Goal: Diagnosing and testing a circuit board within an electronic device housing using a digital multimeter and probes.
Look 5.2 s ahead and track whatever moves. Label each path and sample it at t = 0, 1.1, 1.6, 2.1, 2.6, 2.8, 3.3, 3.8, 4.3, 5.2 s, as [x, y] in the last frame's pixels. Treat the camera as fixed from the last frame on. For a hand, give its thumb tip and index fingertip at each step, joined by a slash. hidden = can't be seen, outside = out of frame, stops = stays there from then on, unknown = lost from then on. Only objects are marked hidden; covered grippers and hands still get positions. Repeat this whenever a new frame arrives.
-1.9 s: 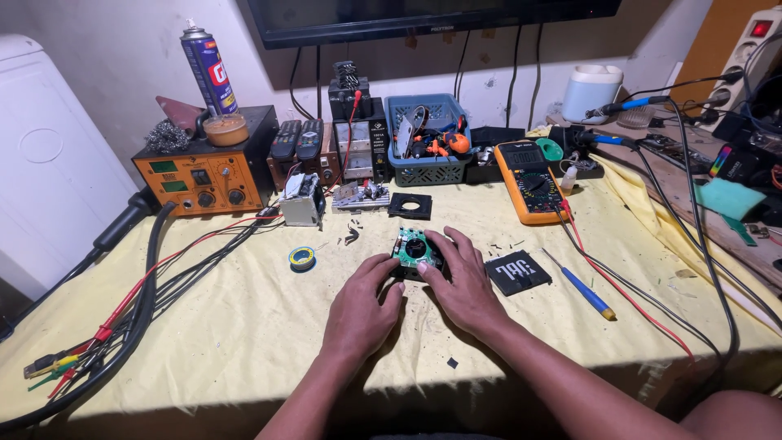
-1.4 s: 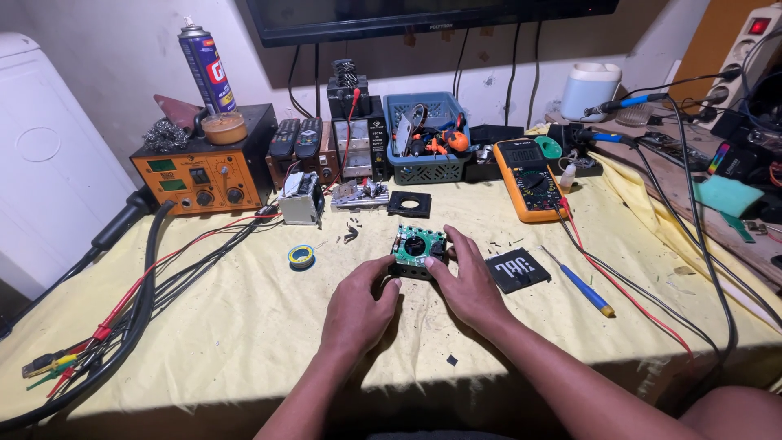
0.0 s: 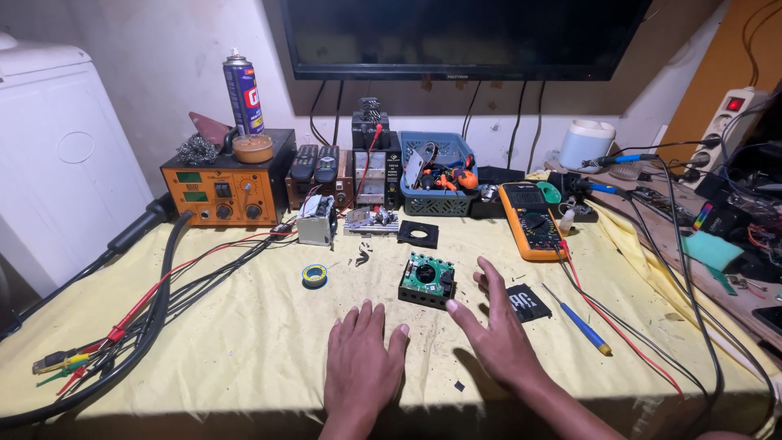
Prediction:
left hand: [403, 326]/[379, 306] [401, 330]/[380, 308] [401, 331]/[380, 309] [401, 331]/[381, 309] [401, 330]/[381, 309] [401, 330]/[385, 310] [400, 329]/[384, 311] [412, 276]/[402, 270] [412, 271]/[408, 280] [411, 273]/[406, 278]
right hand: [450, 302]/[480, 257] [456, 326]/[465, 297] [456, 329]/[458, 312] [455, 331]/[454, 325] stops

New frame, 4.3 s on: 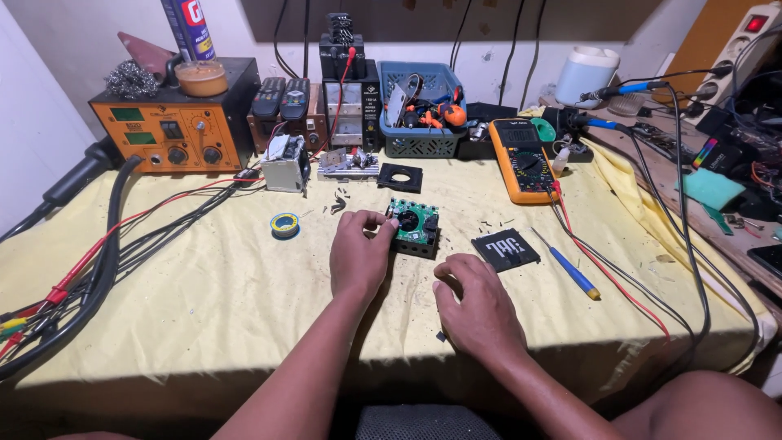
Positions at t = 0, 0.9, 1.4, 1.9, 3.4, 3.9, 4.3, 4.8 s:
red multimeter probe with lead: [613, 280] [613, 280] [613, 280] [613, 280] [626, 288] [655, 286] [581, 243] [535, 227]
black multimeter probe with lead: [631, 279] [631, 279] [631, 279] [631, 279] [628, 282] [658, 291] [577, 248] [537, 224]
left hand: [393, 219]/[389, 228] [392, 221]/[386, 226] [393, 220]/[386, 227] [391, 219]/[385, 227] [391, 225]/[384, 233] [392, 226]/[378, 228] [489, 251]/[475, 232] [546, 250]/[556, 249]
right hand: [441, 284]/[436, 279] [438, 287]/[434, 276] [437, 288]/[434, 276] [438, 287]/[434, 276] [647, 320]/[660, 331] [645, 254]/[640, 246] [611, 200]/[598, 192] [578, 310]/[553, 265]

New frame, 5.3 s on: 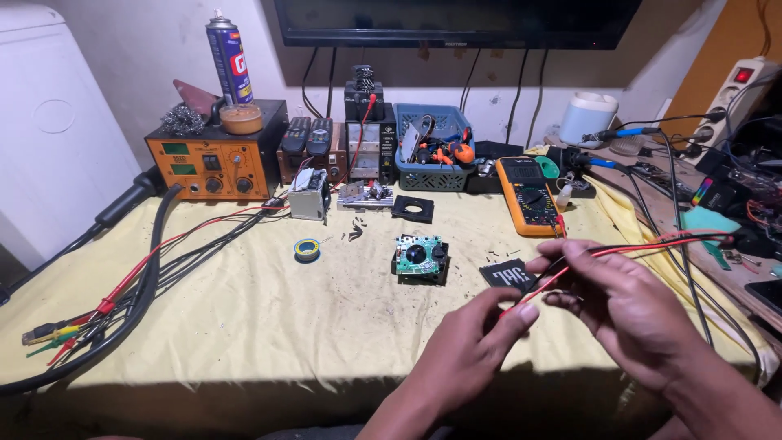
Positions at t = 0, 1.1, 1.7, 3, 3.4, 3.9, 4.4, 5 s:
red multimeter probe with lead: [547, 284] [503, 317] [529, 275] [482, 269] [479, 268] stops
black multimeter probe with lead: [542, 281] [499, 310] [369, 263] [351, 248] [353, 247] [353, 247] [373, 261] [389, 273]
left hand: [530, 310]/[530, 311] [501, 325]/[509, 320] [378, 262]/[384, 261] [377, 238]/[377, 231] [379, 240]/[382, 235] [377, 237]/[382, 238] [395, 253]/[394, 251] [411, 267]/[412, 264]
right hand: [565, 250]/[536, 253] [499, 290]/[491, 295] [578, 246]/[540, 261] [474, 260]/[468, 245] [469, 261]/[461, 247] stops

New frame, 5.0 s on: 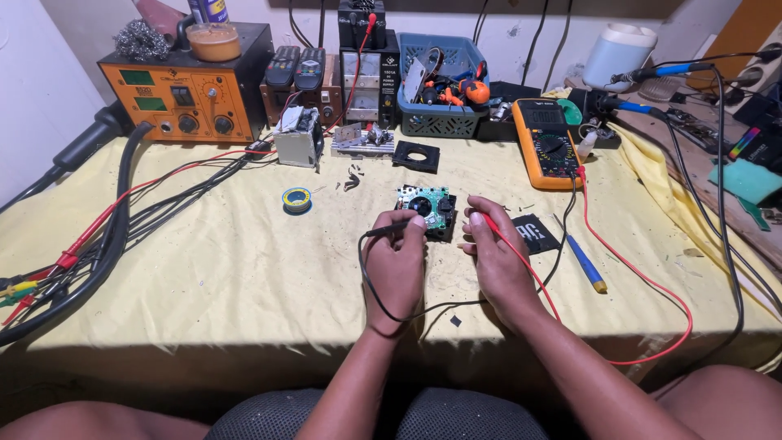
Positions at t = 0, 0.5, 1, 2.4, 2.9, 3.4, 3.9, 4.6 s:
red multimeter probe with lead: [491, 225] [492, 224] [494, 222] [463, 205] [462, 203] [464, 196] [469, 169] [462, 161]
right hand: [477, 214]/[468, 198] [477, 216]/[469, 201] [480, 214]/[473, 198] [445, 195]/[440, 185] [445, 194]/[438, 185] [449, 188]/[443, 183] [466, 149]/[451, 169] [455, 141]/[446, 167]

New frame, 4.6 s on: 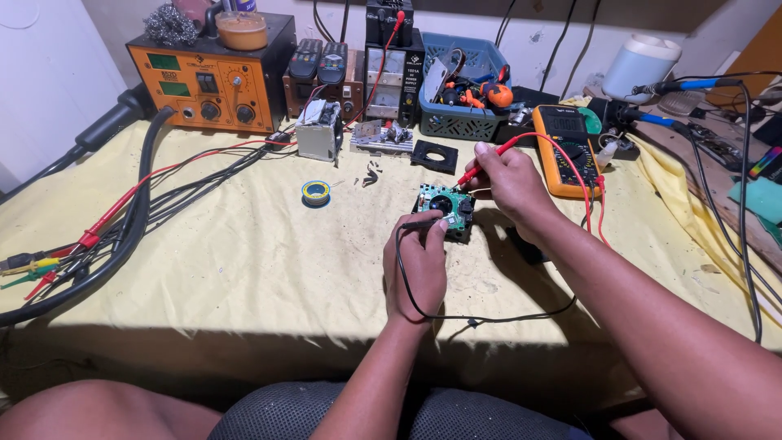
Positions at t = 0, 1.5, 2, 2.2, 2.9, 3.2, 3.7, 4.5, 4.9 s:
red multimeter probe with lead: [484, 163] [480, 163] [481, 163] [480, 161] [504, 167] [513, 193] [502, 213] [493, 217] [492, 216]
black multimeter probe with lead: [422, 222] [422, 223] [423, 223] [422, 223] [422, 222] [422, 222] [402, 223] [387, 224] [381, 224]
left hand: [436, 222]/[437, 215] [436, 222]/[439, 217] [436, 223]/[439, 217] [436, 222]/[439, 217] [437, 222]/[439, 217] [439, 221]/[441, 214] [422, 216]/[425, 211] [404, 217]/[406, 213] [404, 218]/[406, 212]
right hand: [479, 142]/[467, 168] [481, 141]/[468, 168] [480, 142]/[469, 168] [481, 140]/[469, 166] [502, 150]/[482, 158] [507, 180]/[496, 170] [491, 203]/[483, 187] [468, 217]/[470, 195] [466, 217]/[467, 196]

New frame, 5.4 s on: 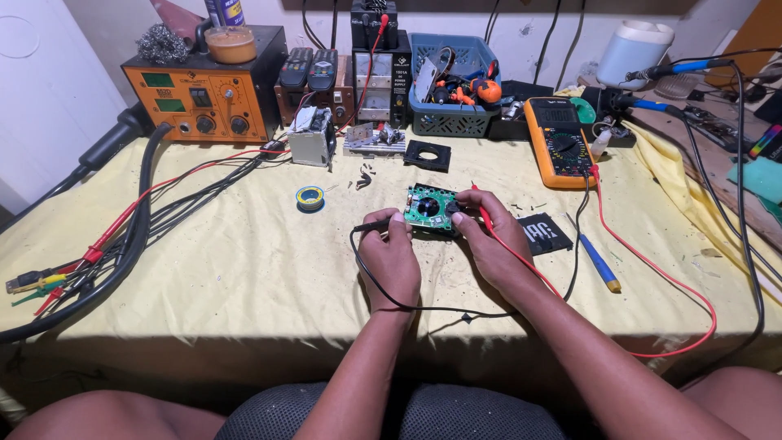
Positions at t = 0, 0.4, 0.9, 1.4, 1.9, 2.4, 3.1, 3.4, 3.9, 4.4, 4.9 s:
right hand: [458, 214]/[458, 193] [460, 214]/[459, 193] [459, 214]/[458, 194] [469, 207]/[462, 186] [478, 194]/[472, 174] [462, 197]/[457, 180] [459, 200]/[453, 186] [455, 203]/[450, 187] [454, 205]/[447, 189] [462, 197]/[453, 184] [461, 199]/[453, 188]

